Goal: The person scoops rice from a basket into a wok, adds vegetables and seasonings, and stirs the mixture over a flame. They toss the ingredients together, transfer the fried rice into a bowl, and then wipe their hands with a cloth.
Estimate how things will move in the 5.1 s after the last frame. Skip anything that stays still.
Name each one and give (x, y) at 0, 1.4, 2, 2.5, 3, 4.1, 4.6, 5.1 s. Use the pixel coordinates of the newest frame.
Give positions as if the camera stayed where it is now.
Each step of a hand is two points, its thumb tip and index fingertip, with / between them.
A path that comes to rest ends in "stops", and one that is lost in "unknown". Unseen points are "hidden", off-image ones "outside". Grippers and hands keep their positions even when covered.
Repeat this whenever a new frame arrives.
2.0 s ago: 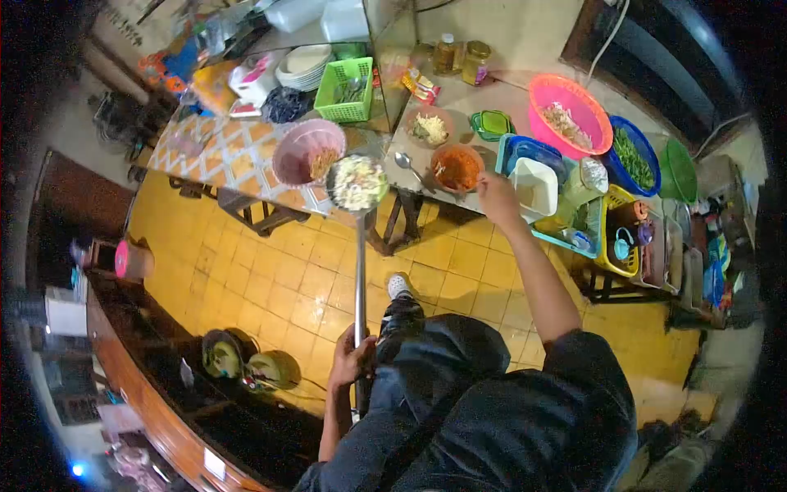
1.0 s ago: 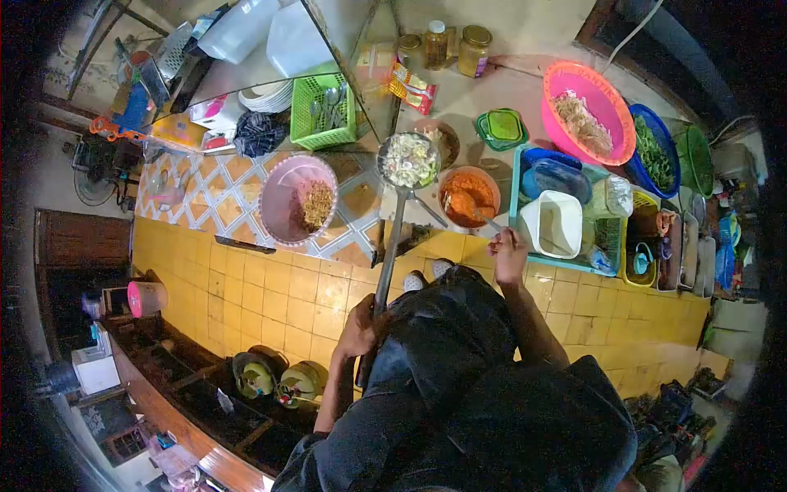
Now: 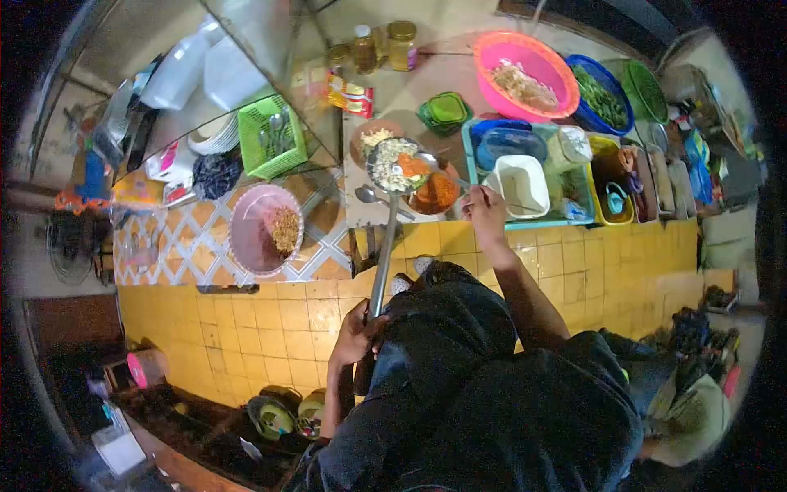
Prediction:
long-handled metal ladle: (391, 224) (445, 189) (450, 193) (463, 204) (453, 208) (463, 201) (475, 176) (555, 165)
metal sauce spoon: (445, 176) (442, 191) stops
small seasoning spoon: (525, 191) (523, 200) (533, 201) (519, 153) (512, 205) (525, 153) (516, 187) (516, 187)
left hand: (386, 317)/(382, 318) (466, 279)/(457, 284) (452, 293)/(444, 294) (456, 313)/(450, 311) (453, 311)/(446, 310) (456, 314)/(449, 309) (463, 287)/(458, 284) (523, 255)/(517, 248)
right hand: (476, 186)/(468, 190) (536, 196)/(534, 197) (551, 194)/(546, 193) (550, 156)/(549, 154) (531, 196)/(528, 198) (559, 154)/(555, 151) (565, 179)/(568, 162) (617, 183)/(629, 177)

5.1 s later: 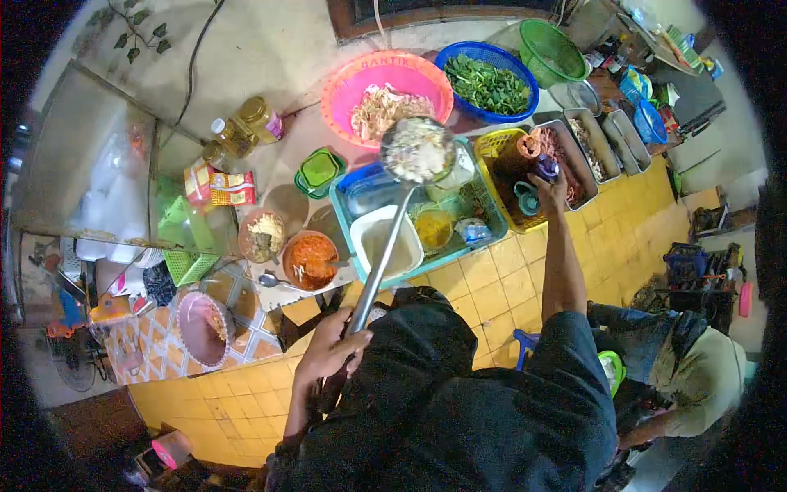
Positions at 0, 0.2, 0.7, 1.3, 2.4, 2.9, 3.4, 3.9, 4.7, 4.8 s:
long-handled metal ladle: (397, 219) (431, 215) (475, 205) (443, 176) (502, 242) (508, 224) (505, 181) (534, 116) (574, 132) (582, 134)
dark bottle with orange cap: (521, 153) (521, 153) (521, 153) (521, 153) (531, 119) (536, 113) (511, 142) (520, 153) stops
left hand: (369, 335)/(366, 326) (393, 327)/(391, 316) (433, 307)/(428, 301) (420, 292)/(413, 289) (527, 331)/(513, 318) (538, 314)/(526, 303) (550, 267)/(544, 268) (574, 194)/(562, 194) (602, 182)/(592, 185) (613, 181)/(600, 183)
right hand: (532, 176)/(547, 161) (536, 165)/(548, 137) (534, 173)/(548, 141) (540, 146)/(528, 141) (508, 140)/(480, 131) (513, 131)/(500, 125) (515, 150)/(508, 129) (607, 134)/(604, 124) (625, 153)/(626, 153) (632, 151)/(634, 150)

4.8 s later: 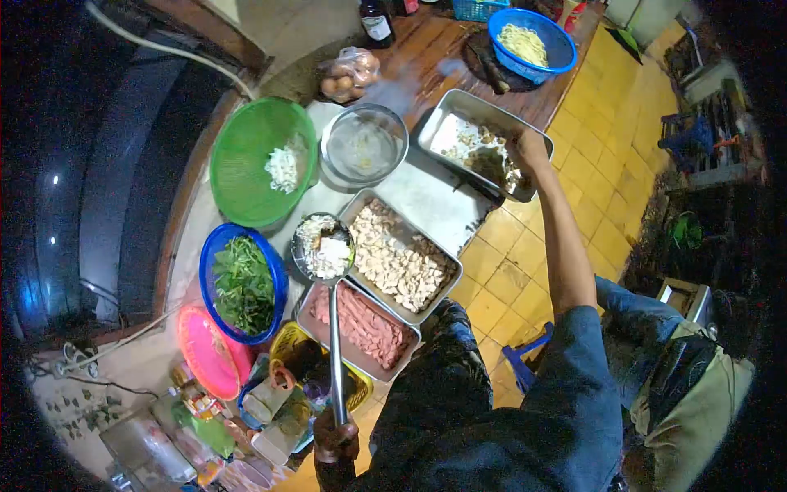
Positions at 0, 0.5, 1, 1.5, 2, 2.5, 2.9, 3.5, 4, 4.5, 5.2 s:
long-handled metal ladle: (333, 307) (370, 277) (418, 280) (457, 274) (470, 236) (445, 227) (439, 258) (433, 316) (436, 267) (440, 252) (421, 461)
left hand: (348, 422)/(343, 417) (369, 397)/(364, 385) (409, 403)/(400, 399) (506, 387)/(495, 385) (530, 350)/(519, 351) (522, 324)/(509, 326) (513, 356)/(504, 356) (511, 396)/(503, 390) (515, 358)/(505, 359) (529, 343)/(513, 334) (513, 465)/(496, 456)
right hand: (509, 142)/(513, 136) (545, 160)/(545, 152) (472, 199)/(470, 187) (487, 176)/(487, 172) (475, 129)/(463, 118) (469, 163)/(472, 162) (485, 129)/(480, 126) (510, 140)/(505, 139) (494, 134)/(486, 128) (469, 115)/(461, 113) (319, 439)/(307, 436)

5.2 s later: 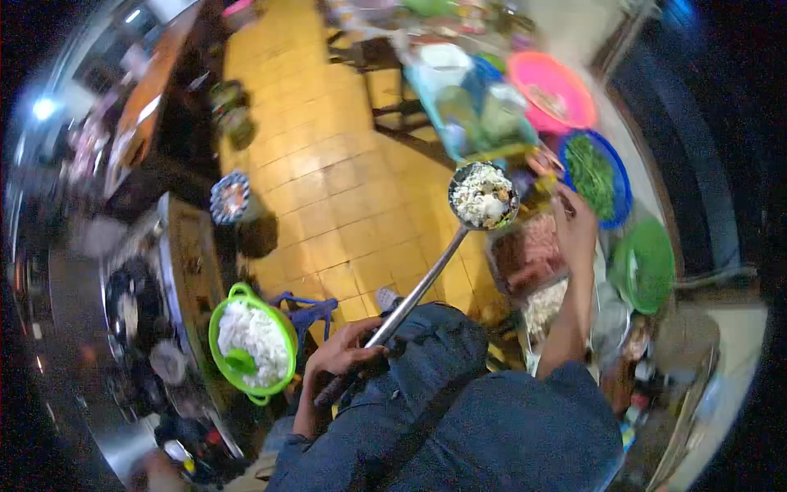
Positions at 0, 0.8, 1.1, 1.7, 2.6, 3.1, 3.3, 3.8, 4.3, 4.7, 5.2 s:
long-handled metal ladle: (445, 256) (142, 223) (113, 247) (118, 279) (108, 277) (113, 265) (108, 264) (115, 285) stops
left hand: (388, 354)/(392, 331) (169, 221)/(174, 223) (161, 271)/(169, 273) (153, 286)/(161, 286) (115, 263)/(116, 263) (129, 263)/(132, 262) (126, 256)/(129, 257) (145, 274)/(147, 277) (148, 275)/(151, 278) (145, 276)/(148, 277) (136, 272)/(138, 270)
right hand: (559, 206)/(561, 193) (179, 225)/(177, 227) (136, 234)/(139, 232) (135, 262)/(127, 260) (107, 232)/(106, 235) (118, 221)/(115, 227) (111, 228)/(115, 230) (122, 255)/(123, 252) (108, 242)/(107, 247) (125, 243)/(124, 248) (120, 242)/(117, 249)

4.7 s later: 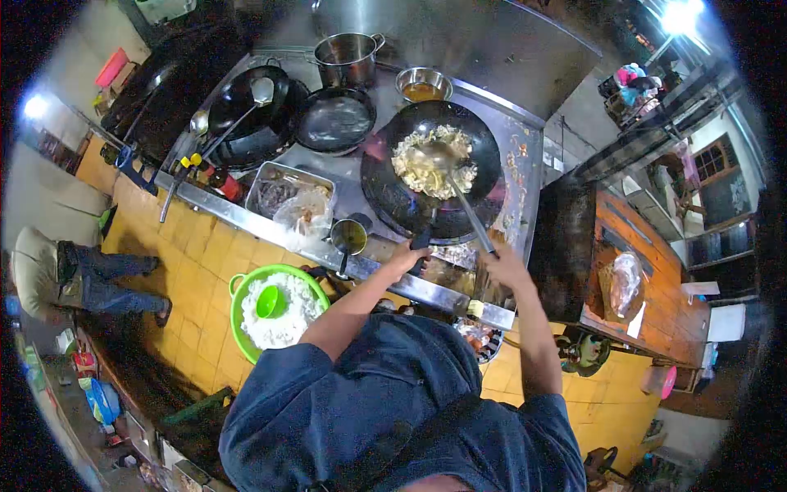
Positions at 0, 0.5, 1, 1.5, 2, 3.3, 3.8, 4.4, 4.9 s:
long-handled metal ladle: (461, 197) (450, 204) (463, 220) (468, 227) (478, 201) (477, 189) (476, 190) (473, 181) (468, 179)
black wok with long handle: (438, 156) (433, 170) (442, 185) (439, 175) (442, 181) (436, 159) stops
left hand: (430, 251)/(426, 252) (443, 242)/(443, 249) (462, 282)/(459, 292) (449, 256)/(446, 266) (449, 280)/(446, 291) (435, 247)/(429, 248) stops
right hand: (488, 259)/(488, 244) (489, 264)/(487, 245) (510, 292)/(511, 264) (508, 287)/(506, 266) (514, 272)/(515, 251) (493, 236)/(500, 221) (487, 230)/(494, 214) (481, 232)/(480, 235) (484, 231)/(490, 231)

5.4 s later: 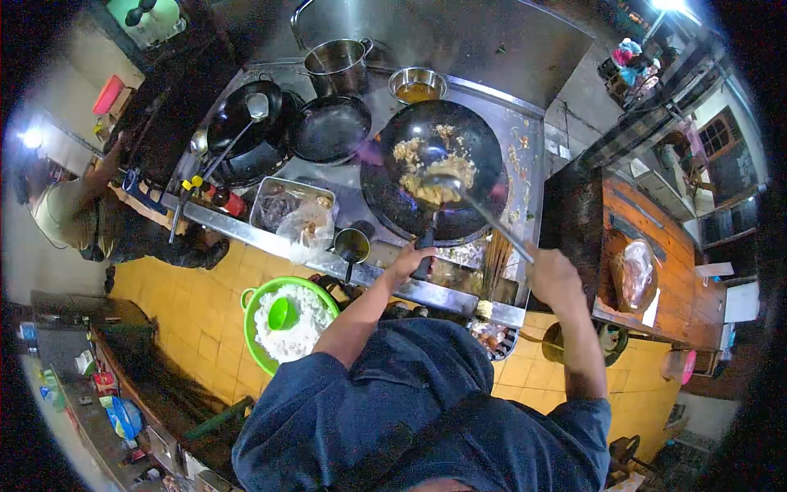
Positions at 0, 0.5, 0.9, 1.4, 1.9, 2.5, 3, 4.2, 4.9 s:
long-handled metal ladle: (477, 209) (464, 218) (467, 226) (456, 197) (467, 207) (476, 210) (468, 192) (457, 221) (469, 202)
black wok with long handle: (437, 156) (438, 187) (440, 182) (437, 162) (435, 192) (438, 178) (437, 160) (434, 181) (435, 169)
left hand: (436, 250)/(432, 253) (464, 250)/(460, 260) (453, 267)/(451, 277) (435, 251)/(432, 255) (468, 249)/(464, 262) (448, 278)/(445, 284) (437, 250)/(433, 252) (446, 256)/(445, 266) (439, 261)/(436, 265)
right hand: (528, 261)/(531, 249) (521, 276)/(522, 256) (512, 287)/(511, 266) (487, 244)/(488, 242) (526, 257)/(521, 238) (525, 282)/(523, 249) (499, 249)/(504, 223) (515, 283)/(514, 256) (495, 247)/(496, 237)

